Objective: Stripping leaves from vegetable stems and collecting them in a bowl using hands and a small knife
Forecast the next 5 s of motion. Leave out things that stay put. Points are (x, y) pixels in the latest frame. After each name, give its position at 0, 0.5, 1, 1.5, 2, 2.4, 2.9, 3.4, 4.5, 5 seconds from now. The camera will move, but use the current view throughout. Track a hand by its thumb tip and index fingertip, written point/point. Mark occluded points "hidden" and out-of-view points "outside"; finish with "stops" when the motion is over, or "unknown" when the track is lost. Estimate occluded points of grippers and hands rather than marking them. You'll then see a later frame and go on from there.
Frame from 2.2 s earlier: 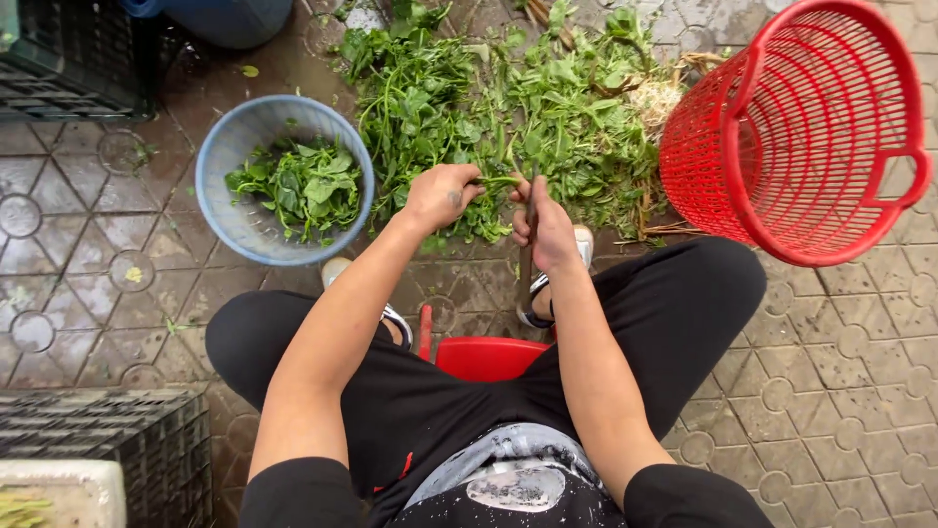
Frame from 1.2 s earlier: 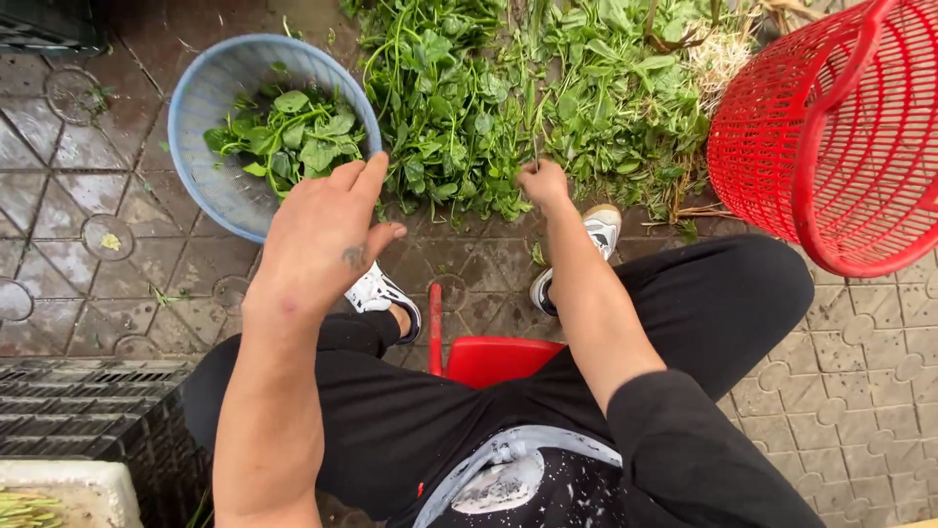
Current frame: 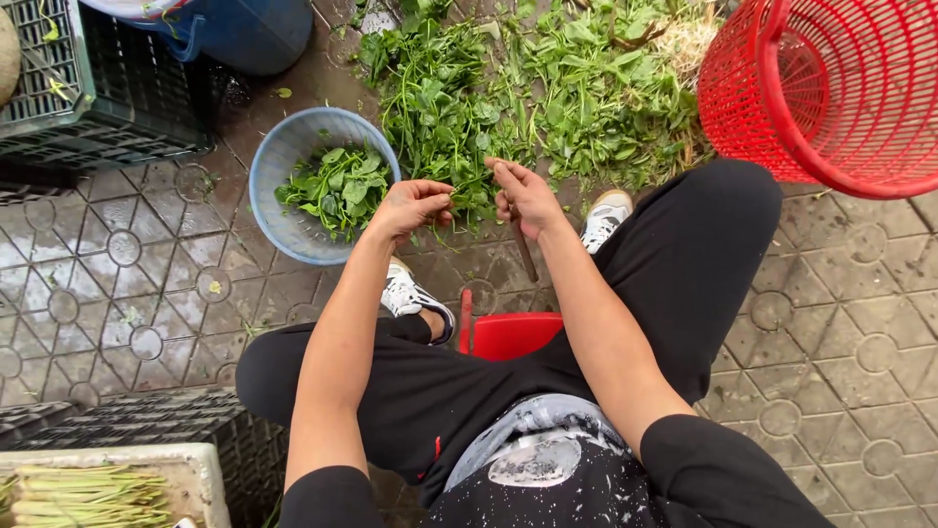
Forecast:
small knife: (520, 242) (526, 228) (578, 204) (526, 214) (541, 200) (541, 203) (529, 214) (552, 192) (547, 189) (521, 214)
leafy green sprig: (469, 188) (501, 197) (528, 215) (466, 168) (404, 160) (367, 67) hidden hidden hidden hidden
leafy green sprig: hidden hidden hidden hidden (495, 149) (495, 158) (487, 158) (411, 167) hidden hidden
left hand: (449, 197)/(450, 189) (484, 200)/(488, 195) (504, 210)/(513, 203) (425, 158)/(429, 152) (383, 167)/(395, 154) (447, 130)/(407, 114) (467, 161)/(458, 165) (391, 172)/(394, 188) (424, 162)/(415, 146) (476, 172)/(473, 176)
right hand: (495, 165)/(490, 164) (535, 152)/(533, 167) (634, 121)/(605, 137) (524, 153)/(513, 162) (515, 159)/(510, 160) (516, 166)/(513, 167) (534, 143)/(503, 160) (612, 125)/(595, 138) (514, 144)/(516, 137) (518, 145)/(495, 148)

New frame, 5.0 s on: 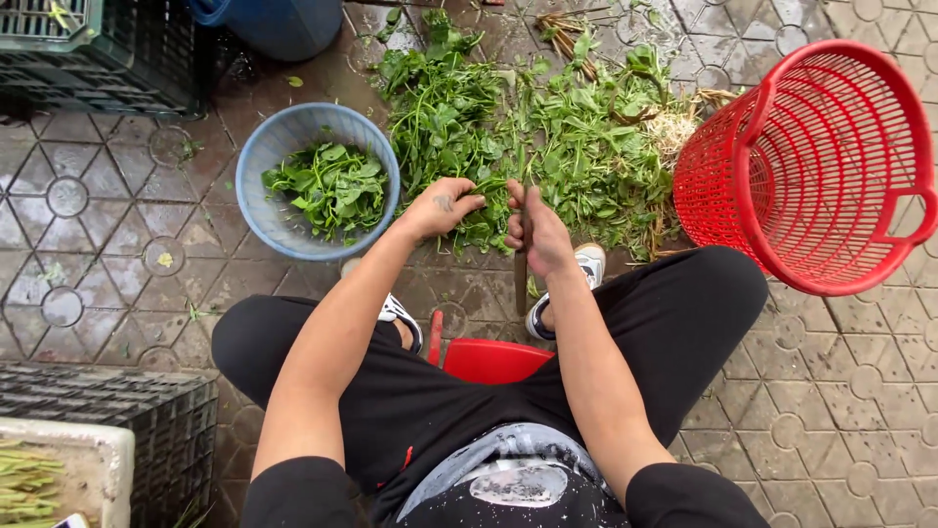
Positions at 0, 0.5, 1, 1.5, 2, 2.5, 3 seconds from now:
small knife: (522, 246) (492, 252) (530, 196) (511, 231) (512, 247) (508, 256) (488, 249)
left hand: (483, 200)/(477, 203) (471, 209)/(468, 220) (390, 196)/(372, 150) (424, 202)/(418, 166) (494, 186)/(481, 176) (468, 186)/(458, 173) (489, 198)/(476, 179)
right hand: (535, 183)/(508, 182) (501, 173)/(490, 180) (518, 199)/(520, 199) (493, 201)/(511, 208) (491, 211)/(507, 220) (508, 192)/(486, 196) (499, 181)/(496, 196)

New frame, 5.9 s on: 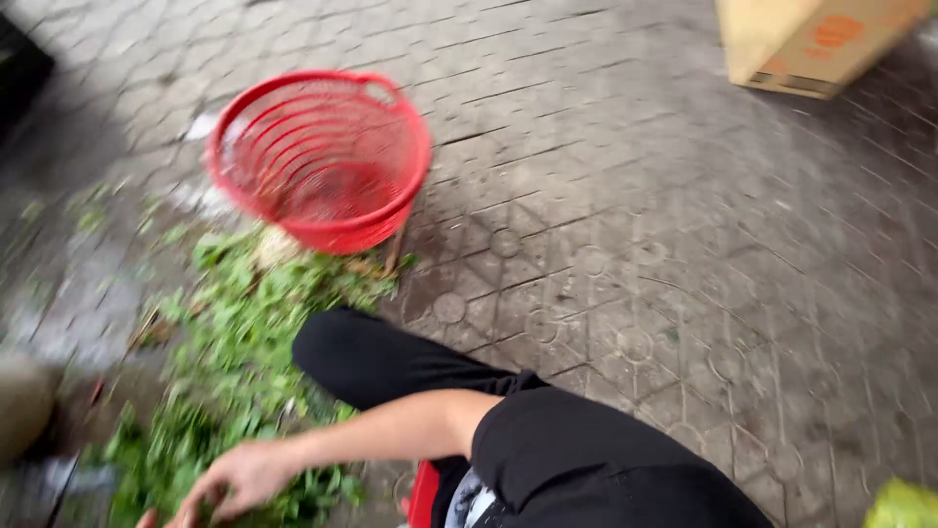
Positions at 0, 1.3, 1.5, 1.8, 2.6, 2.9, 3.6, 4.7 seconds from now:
small knife: hidden (316, 457) (313, 451) (298, 434) (373, 441) (318, 431) (311, 447) (306, 420)
leafy green sprig: hidden (231, 477) (230, 475) (248, 498) hidden hidden hidden hidden
left hand: (183, 491)/(145, 475) (249, 486)/(242, 484) (240, 507)/(239, 505) (262, 513)/(256, 523) outside (252, 527)/outside (262, 516)/(273, 522) outside
right hand: (219, 520)/(180, 517) (243, 461)/(250, 461) (239, 445)/(251, 446) (245, 376)/(261, 393) (332, 450)/(329, 446) (288, 460)/(288, 453) (244, 393)/(260, 407) (260, 440)/(272, 436)

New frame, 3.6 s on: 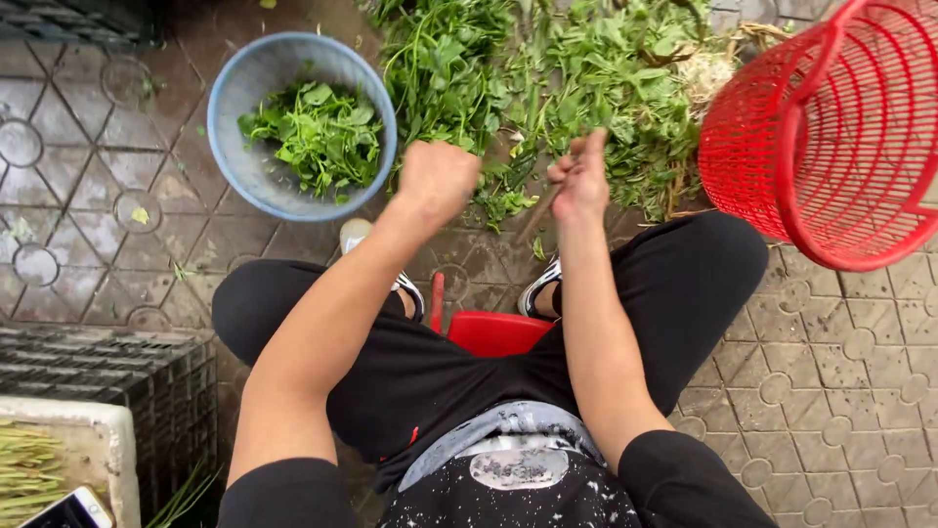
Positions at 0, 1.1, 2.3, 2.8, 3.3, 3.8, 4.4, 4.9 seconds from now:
small knife: (542, 210) (569, 197) (530, 225) (548, 219) (568, 212) (590, 205) (539, 206) (529, 139)
leafy green sprig: hidden (508, 172) (537, 153) hidden hidden hidden hidden hidden
left hand: (466, 173)/(460, 185) (462, 155)/(464, 142) (514, 147)/(505, 152) (389, 139)/(353, 90) (419, 161)/(410, 110) (522, 138)/(516, 136) (455, 142)/(453, 162) (414, 179)/(410, 120)
right hand: (605, 125)/(583, 143) (545, 153)/(546, 162) (527, 149)/(523, 157) (508, 192)/(515, 193) (520, 174)/(530, 169) (571, 163)/(568, 152) (599, 125)/(576, 144) (520, 141)/(522, 131)

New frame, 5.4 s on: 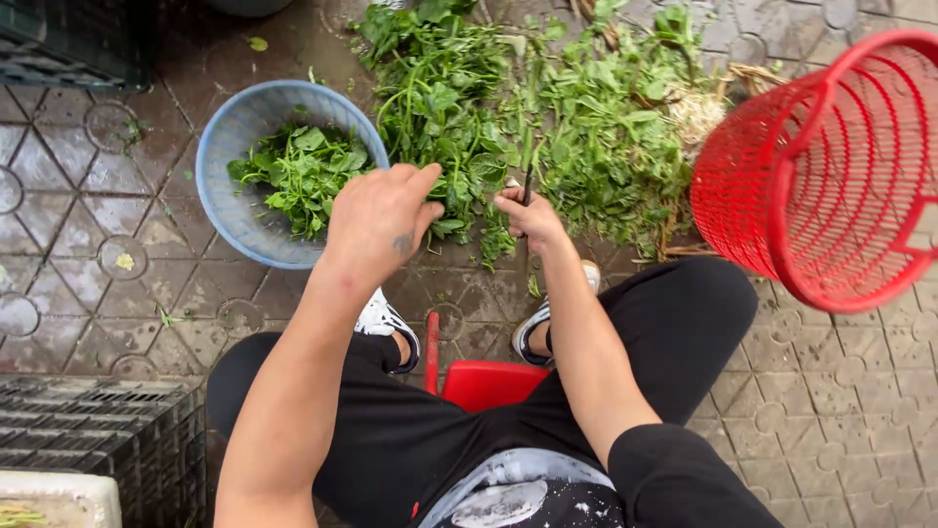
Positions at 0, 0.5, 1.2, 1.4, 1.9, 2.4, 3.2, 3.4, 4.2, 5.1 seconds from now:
small knife: (525, 220) (537, 290) (521, 237) (529, 238) (549, 241) (563, 267) hidden hidden (553, 250) (555, 273)
leafy green sprig: (491, 191) (512, 205) (371, 171) (322, 159) hidden hidden hidden hidden hidden hidden
leafy green sprig: hidden hidden hidden hidden (507, 204) (527, 190) hidden hidden hidden hidden
leafy green sprig: hidden hidden hidden hidden hidden hidden hidden hidden (481, 211) (517, 190)
left hand: (437, 210)/(439, 175) (511, 190)/(500, 177) (389, 199)/(346, 173) (353, 206)/(295, 136) (435, 186)/(424, 173) (492, 188)/(486, 189) (356, 225)/(323, 169) (365, 237)/(342, 179) (469, 182)/(481, 169) (488, 180)/(478, 184)
right hand: (493, 199)/(502, 196) (568, 216)/(523, 212) (563, 157)/(547, 174) (479, 217)/(500, 200) (524, 208)/(540, 210) (600, 201)/(556, 195) (493, 210)/(496, 213) (502, 183)/(500, 174) (513, 220)/(513, 218) (577, 213)/(542, 207)

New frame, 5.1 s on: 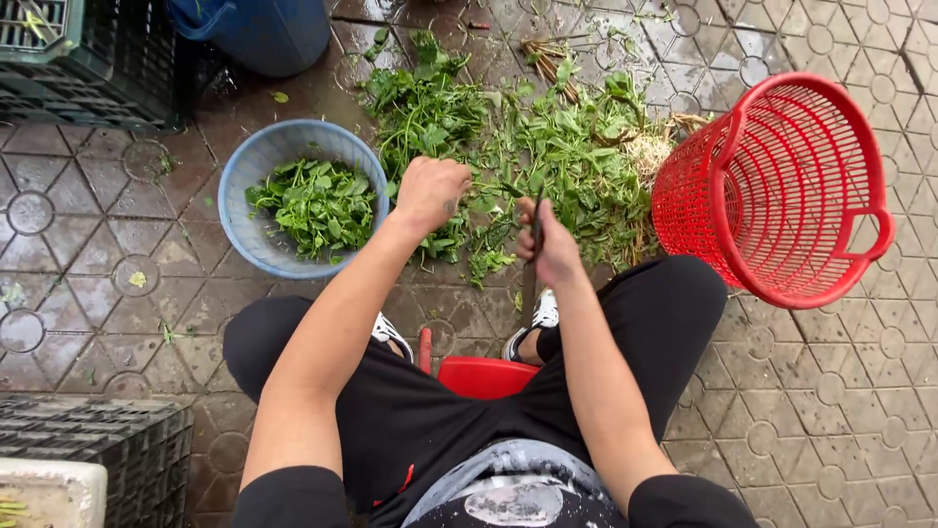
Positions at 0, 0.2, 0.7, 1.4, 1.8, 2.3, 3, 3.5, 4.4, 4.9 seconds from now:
small knife: (532, 257) (503, 252) (474, 253) (476, 242) (517, 274) (492, 255) (508, 247) (487, 302) (534, 240) (516, 262)
leafy green sprig: (495, 188) (486, 210) (398, 172) hidden hidden hidden hidden hidden hidden hidden
leafy green sprig: hidden hidden hidden (441, 221) (466, 221) (346, 183) hidden hidden hidden hidden
leafy green sprig: hidden hidden hidden hidden hidden hidden (462, 227) (474, 254) (488, 197) (485, 201)
left hand: (471, 182)/(462, 187) (476, 195)/(470, 195) (389, 175)/(367, 149) (457, 200)/(439, 216) (473, 209)/(468, 226) (340, 230)/(321, 186) (412, 183)/(391, 168) (412, 219)/(406, 180) (482, 194)/(479, 179) (479, 213)/(471, 202)
right hand: (546, 199)/(517, 201) (505, 201)/(495, 189) (478, 175)/(482, 190) (441, 240)/(441, 228) (504, 201)/(497, 185) (517, 188)/(512, 204) (481, 226)/(495, 226) (491, 267)/(493, 266) (514, 201)/(511, 188) (520, 198)/(500, 195)

